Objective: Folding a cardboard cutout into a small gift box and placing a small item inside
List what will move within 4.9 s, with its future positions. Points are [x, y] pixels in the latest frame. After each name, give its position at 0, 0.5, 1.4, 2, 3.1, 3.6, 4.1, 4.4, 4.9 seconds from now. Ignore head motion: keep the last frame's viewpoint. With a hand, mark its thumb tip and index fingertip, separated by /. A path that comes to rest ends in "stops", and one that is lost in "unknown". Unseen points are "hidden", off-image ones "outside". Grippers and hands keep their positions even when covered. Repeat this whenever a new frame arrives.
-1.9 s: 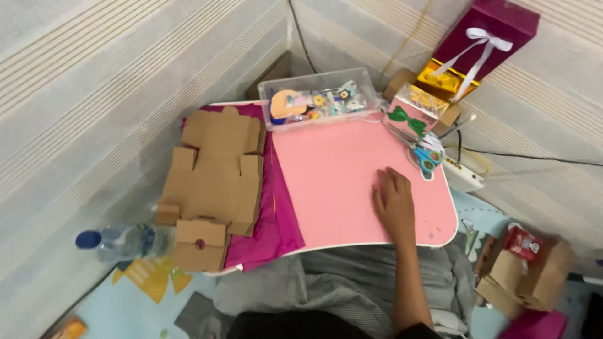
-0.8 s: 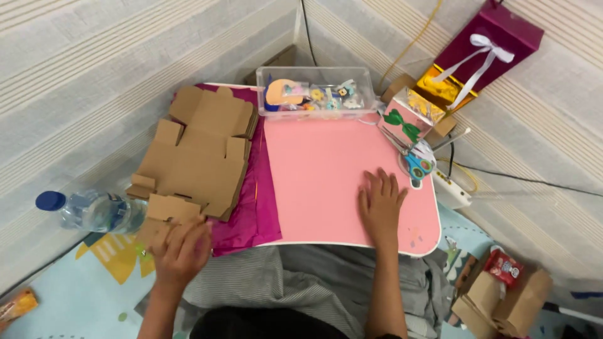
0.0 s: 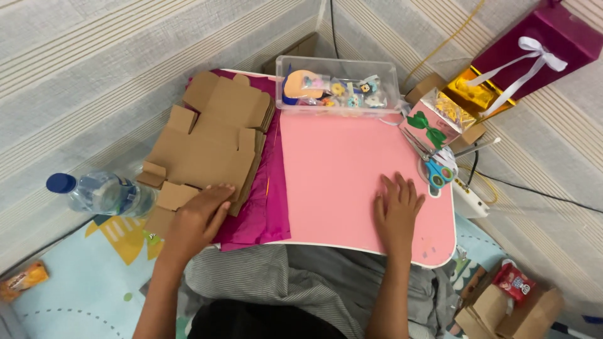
brown cardboard box cutout: [207, 148] [192, 133] [320, 167] [345, 181] [339, 184] [356, 180] [351, 180] stops
left hand: [230, 204]/[234, 190] [160, 171]/[168, 168] [285, 206]/[278, 183] [302, 216]/[306, 214] [302, 231]/[321, 224] [294, 233]/[303, 226] [326, 230]/[336, 213] [331, 237]/[341, 205] [328, 235]/[335, 207]
right hand: [377, 197]/[381, 178] [376, 197]/[380, 179] [356, 216]/[359, 189] [364, 257]/[372, 231] [335, 260]/[334, 248] [358, 245]/[355, 232] [351, 232]/[353, 216] [339, 225]/[348, 201] [340, 236]/[353, 216]

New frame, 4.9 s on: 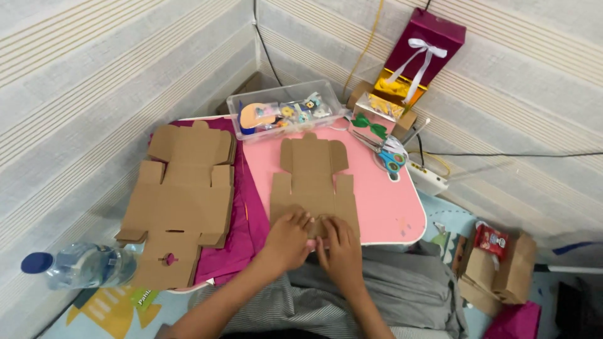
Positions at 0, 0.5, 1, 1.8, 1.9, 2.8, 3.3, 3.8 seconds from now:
left hand: [309, 244]/[309, 217] [306, 243]/[306, 216] [305, 244]/[300, 227] [299, 243]/[306, 218] [296, 242]/[306, 218] [289, 216]/[301, 209] [279, 202]/[283, 200] [272, 233]/[275, 236]
right hand: [318, 240]/[324, 218] [317, 240]/[322, 217] [319, 238]/[324, 209] [320, 237]/[322, 212] [322, 238]/[322, 211] [342, 230]/[323, 206] [343, 222]/[327, 200] [340, 233]/[341, 229]

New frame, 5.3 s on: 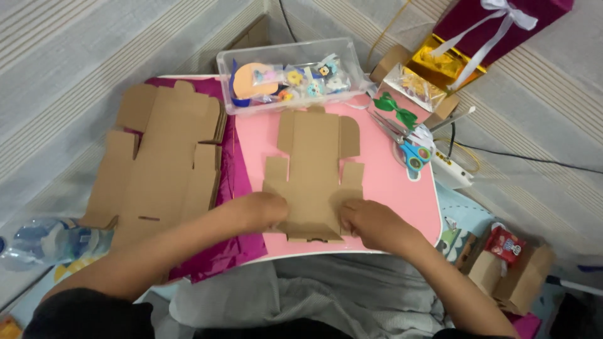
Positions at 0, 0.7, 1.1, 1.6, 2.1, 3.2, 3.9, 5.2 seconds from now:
left hand: [274, 227]/[272, 224] [269, 223]/[272, 228] [276, 222]/[278, 214] [274, 224]/[275, 221] [285, 223]/[280, 224] [276, 209]/[294, 157] [291, 237]/[289, 184] [279, 229]/[280, 188]
right hand: [360, 232]/[353, 230] [362, 228]/[344, 222] [353, 224]/[347, 232] [346, 229]/[347, 228] [346, 216]/[328, 203] [357, 231]/[343, 172] [357, 204]/[352, 190] [360, 231]/[347, 190]

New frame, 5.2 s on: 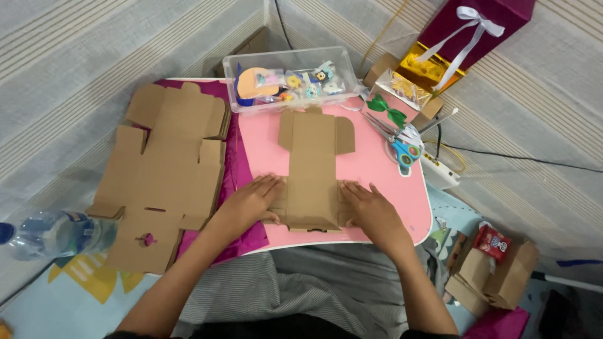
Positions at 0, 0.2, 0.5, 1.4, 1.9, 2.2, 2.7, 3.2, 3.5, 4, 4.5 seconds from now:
left hand: [277, 227]/[279, 187] [280, 229]/[282, 187] [280, 228]/[282, 187] [281, 227]/[284, 183] [280, 227]/[284, 187] [278, 225]/[286, 188] [276, 222]/[282, 195] [274, 217]/[280, 196] [276, 219]/[280, 193] [294, 217]/[287, 183] [300, 210]/[282, 177]
right hand: [355, 229]/[343, 189] [355, 226]/[343, 192] [356, 228]/[342, 189] [354, 223]/[342, 190] [359, 228]/[343, 187] [354, 220]/[341, 189] [349, 210]/[341, 190] [352, 214]/[342, 192] [355, 221]/[343, 192] [355, 225]/[345, 191] [353, 232]/[343, 193]

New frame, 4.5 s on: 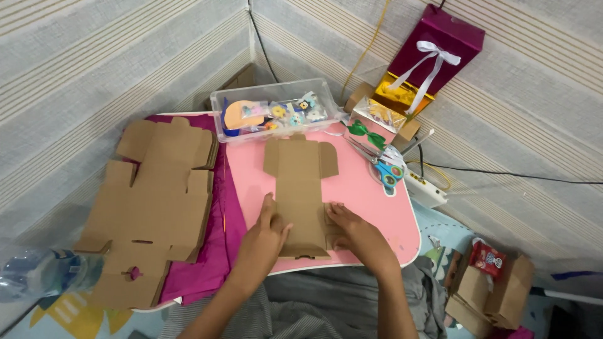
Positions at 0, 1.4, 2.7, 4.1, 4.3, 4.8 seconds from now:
left hand: [288, 228]/[269, 197] [287, 228]/[300, 201] [297, 230]/[308, 211] [306, 239]/[309, 209] stops
right hand: [342, 248]/[330, 210] [324, 235]/[333, 218] [314, 224]/[317, 203] [329, 224]/[328, 217] [329, 221]/[327, 214] [325, 210]/[324, 200]

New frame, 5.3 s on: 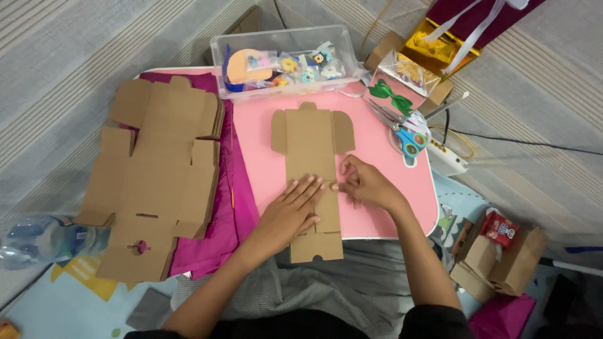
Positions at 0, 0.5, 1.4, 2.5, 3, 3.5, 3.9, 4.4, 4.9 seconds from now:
right hand: [342, 188]/[342, 175] [343, 186]/[345, 177] [344, 200]/[352, 194] [345, 202]/[350, 196] [344, 202]/[349, 196] [343, 204]/[347, 196] [345, 207]/[347, 197] [346, 216]/[346, 204] [346, 226]/[345, 210]

